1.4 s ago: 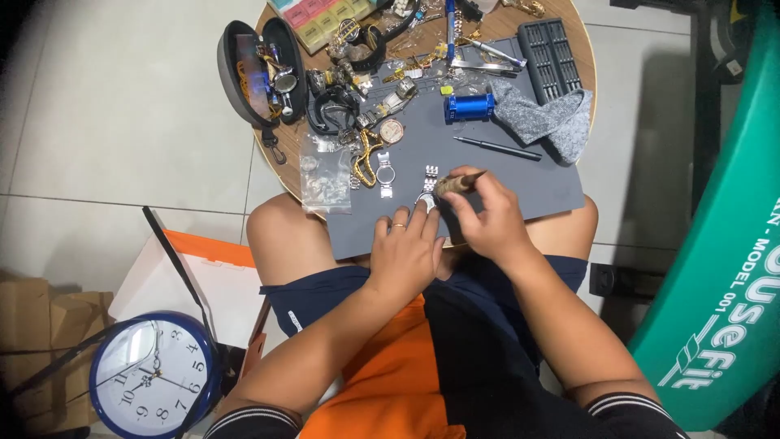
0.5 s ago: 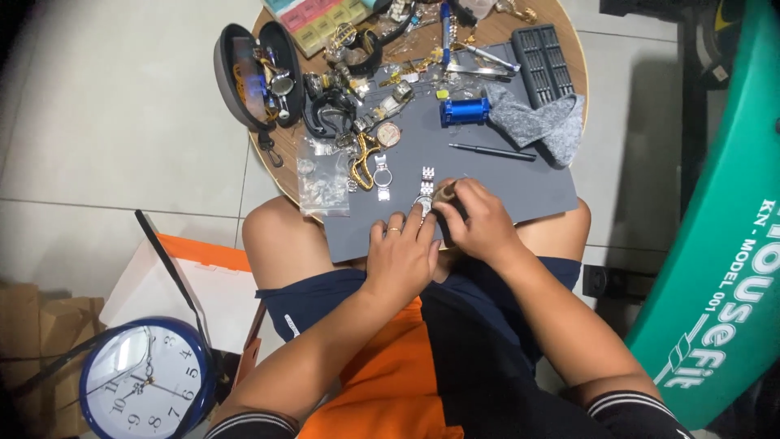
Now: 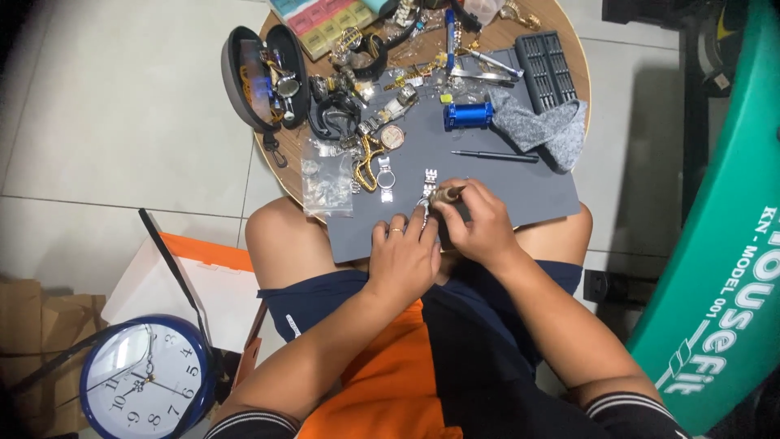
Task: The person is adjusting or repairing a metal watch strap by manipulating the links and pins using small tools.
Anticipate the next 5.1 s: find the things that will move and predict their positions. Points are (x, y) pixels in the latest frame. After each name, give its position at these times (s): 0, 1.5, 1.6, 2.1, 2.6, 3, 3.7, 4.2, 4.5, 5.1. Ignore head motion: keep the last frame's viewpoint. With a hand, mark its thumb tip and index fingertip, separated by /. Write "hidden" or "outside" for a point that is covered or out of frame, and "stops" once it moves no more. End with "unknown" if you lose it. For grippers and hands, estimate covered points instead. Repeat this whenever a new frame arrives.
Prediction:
small knife with twine-wrapped handle: (448, 194) (447, 200) (448, 199) (444, 200) (448, 202) (448, 202) (448, 203) (448, 207) (447, 208) (516, 170)
left hand: (437, 245)/(433, 219) (426, 242)/(425, 217) (421, 242)/(424, 217) (422, 251)/(422, 222) (421, 253)/(425, 224) (429, 261)/(428, 226) (434, 256)/(425, 231) (442, 253)/(424, 231) (440, 250)/(425, 230) (432, 226)/(423, 211)
right hand: (434, 200)/(442, 193) (436, 209)/(438, 196) (435, 208)/(440, 197) (429, 209)/(437, 198) (432, 211)/(444, 207) (434, 210)/(443, 205) (436, 212)/(442, 204) (435, 215)/(442, 207) (436, 213)/(442, 205) (504, 179)/(513, 162)

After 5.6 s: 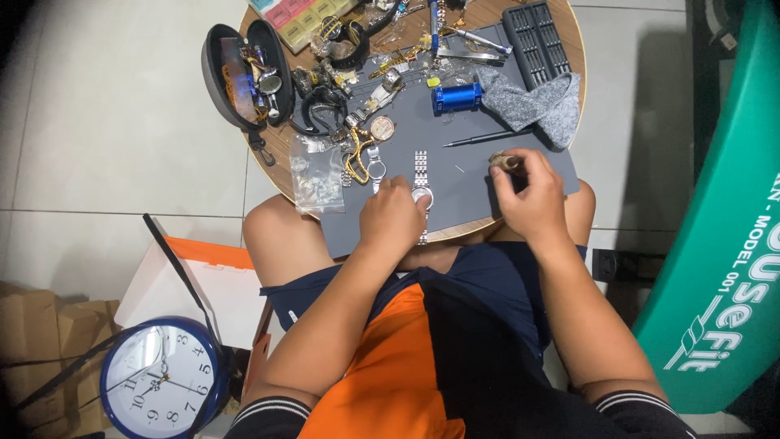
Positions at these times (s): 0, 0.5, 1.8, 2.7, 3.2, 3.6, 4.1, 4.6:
silver metal-link wristwatch: (422, 198) (423, 193) (419, 187) (407, 195) (403, 244) (405, 205) (412, 212) (461, 209)
left hand: (425, 199)/(404, 197) (429, 203)/(407, 203) (424, 190)/(417, 182) (413, 191)/(399, 196) (390, 199)/(385, 195) (412, 192)/(401, 195) (416, 216)/(407, 207) (471, 220)/(466, 206)
right hand: (493, 170)/(504, 155) (510, 161)/(516, 144) (475, 160)/(478, 131) (337, 106)/(322, 82) (257, 121)/(240, 118) (276, 85)/(281, 100) (455, 386)/(454, 384) (506, 230)/(500, 193)

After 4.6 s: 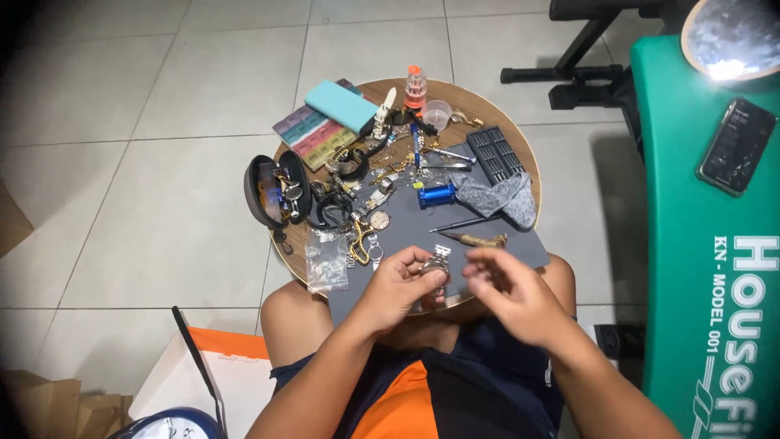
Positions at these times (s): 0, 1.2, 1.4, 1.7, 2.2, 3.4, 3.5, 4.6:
silver metal-link wristwatch: (436, 270) (442, 260) (435, 265) (428, 271) (433, 284) (422, 292) (423, 292) (438, 292)
yellow rubber band: hidden hidden hidden (459, 258) (464, 278) (455, 285) (454, 285) (444, 305)
left hand: (444, 278)/(440, 268) (446, 263)/(452, 263) (436, 265)/(442, 267) (427, 268)/(436, 276) (433, 284)/(443, 286) (427, 289)/(432, 297) (427, 290)/(433, 297) (439, 293)/(448, 298)
right hand: (471, 284)/(465, 256) (453, 263)/(460, 236) (483, 248)/(471, 232) (501, 243)/(450, 240) (518, 256)/(446, 255) (497, 267)/(437, 266) (498, 266)/(438, 266) (432, 368)/(441, 335)

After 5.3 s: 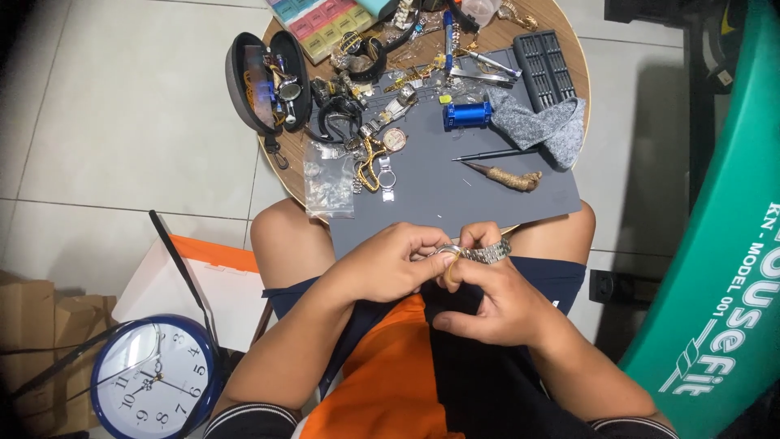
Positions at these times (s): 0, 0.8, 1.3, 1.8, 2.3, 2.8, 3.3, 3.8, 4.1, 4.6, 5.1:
silver metal-link wristwatch: (451, 251) (436, 216) (442, 214) (444, 213) (436, 209) (413, 187) (404, 182) (400, 179) (404, 194) (412, 209) (452, 245)
yellow rubber band: (451, 268) (443, 249) (440, 243) (444, 249) (452, 238) (448, 237) (439, 259) (435, 261) (441, 246) (463, 253) (459, 270)
left hand: (448, 258)/(451, 269) (433, 215)/(438, 225) (433, 210)/(442, 211) (440, 208)/(449, 204) (426, 206)/(439, 195) (397, 185)/(411, 180) (393, 182)/(402, 182) (389, 177)/(399, 178) (391, 188)/(401, 188) (400, 214)/(411, 204) (445, 249)/(458, 238)
right hand: (433, 321)/(454, 295) (427, 324)/(450, 297) (417, 302)/(429, 283) (432, 323)/(448, 308) (513, 243)/(510, 268) (542, 264)/(521, 286) (488, 363)/(494, 356) (477, 388)/(486, 375) (514, 274)/(518, 307) (594, 237)/(484, 207) (598, 230)/(467, 198)

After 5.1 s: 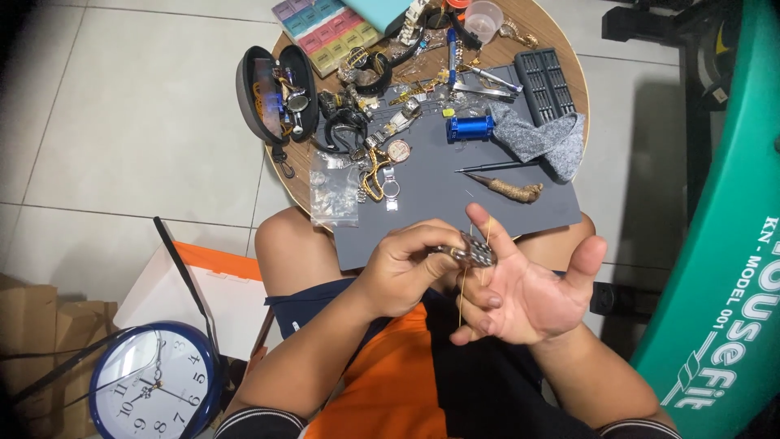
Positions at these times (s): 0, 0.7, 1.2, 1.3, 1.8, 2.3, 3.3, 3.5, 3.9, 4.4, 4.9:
silver metal-link wristwatch: (457, 254) (472, 294) (460, 260) (456, 251) (439, 224) (441, 221) (434, 226) (436, 227) (438, 226) (456, 232) (461, 256)
yellow rubber band: (464, 278) (484, 274) (476, 263) (470, 261) (439, 247) (440, 248) (444, 257) (446, 259) (445, 263) (461, 236) (484, 246)
left hand: (451, 258)/(463, 247) (457, 287)/(473, 292) (450, 246)/(455, 245) (450, 240)/(455, 237) (438, 218)/(437, 220) (438, 219)/(438, 227) (427, 214)/(433, 219) (429, 216)/(434, 219) (429, 213)/(433, 218) (451, 236)/(452, 230) (459, 259)/(466, 255)
right hand: (599, 240)/(472, 208) (592, 265)/(469, 256) (585, 364)/(466, 280) (529, 404)/(453, 279) (416, 357)/(423, 273) (417, 343)/(432, 267) (438, 297)/(442, 274) (439, 295)/(444, 274) (439, 302)/(447, 296) (467, 273)/(457, 272) (524, 225)/(518, 249)

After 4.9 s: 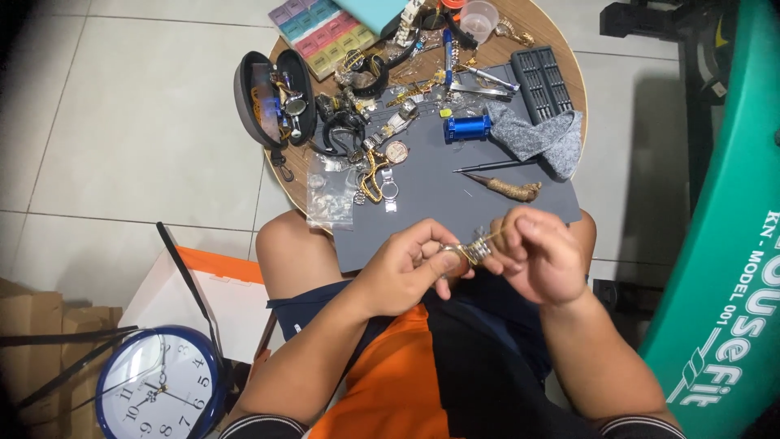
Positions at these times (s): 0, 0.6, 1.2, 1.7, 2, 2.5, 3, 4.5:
silver metal-link wristwatch: (458, 254) (456, 280) (446, 257) (442, 270) (448, 281) (431, 275) (424, 228) (445, 232)
yellow rubber band: (481, 243) (470, 267) (461, 254) (442, 269) (463, 262) (442, 261) (433, 263) (458, 233)
left hand: (456, 256)/(463, 252) (455, 281)/(465, 278) (441, 251)/(451, 240) (438, 263)/(452, 258) (444, 277)/(461, 276) (433, 273)/(455, 261) (428, 226)/(441, 210) (437, 222)/(446, 215)
right hand: (520, 221)/(515, 245) (502, 257)/(469, 244) (509, 265)/(493, 268) (455, 258)/(453, 266) (470, 234)/(461, 238) (452, 243)/(442, 253) (426, 318)/(437, 314) (453, 240)/(472, 261)

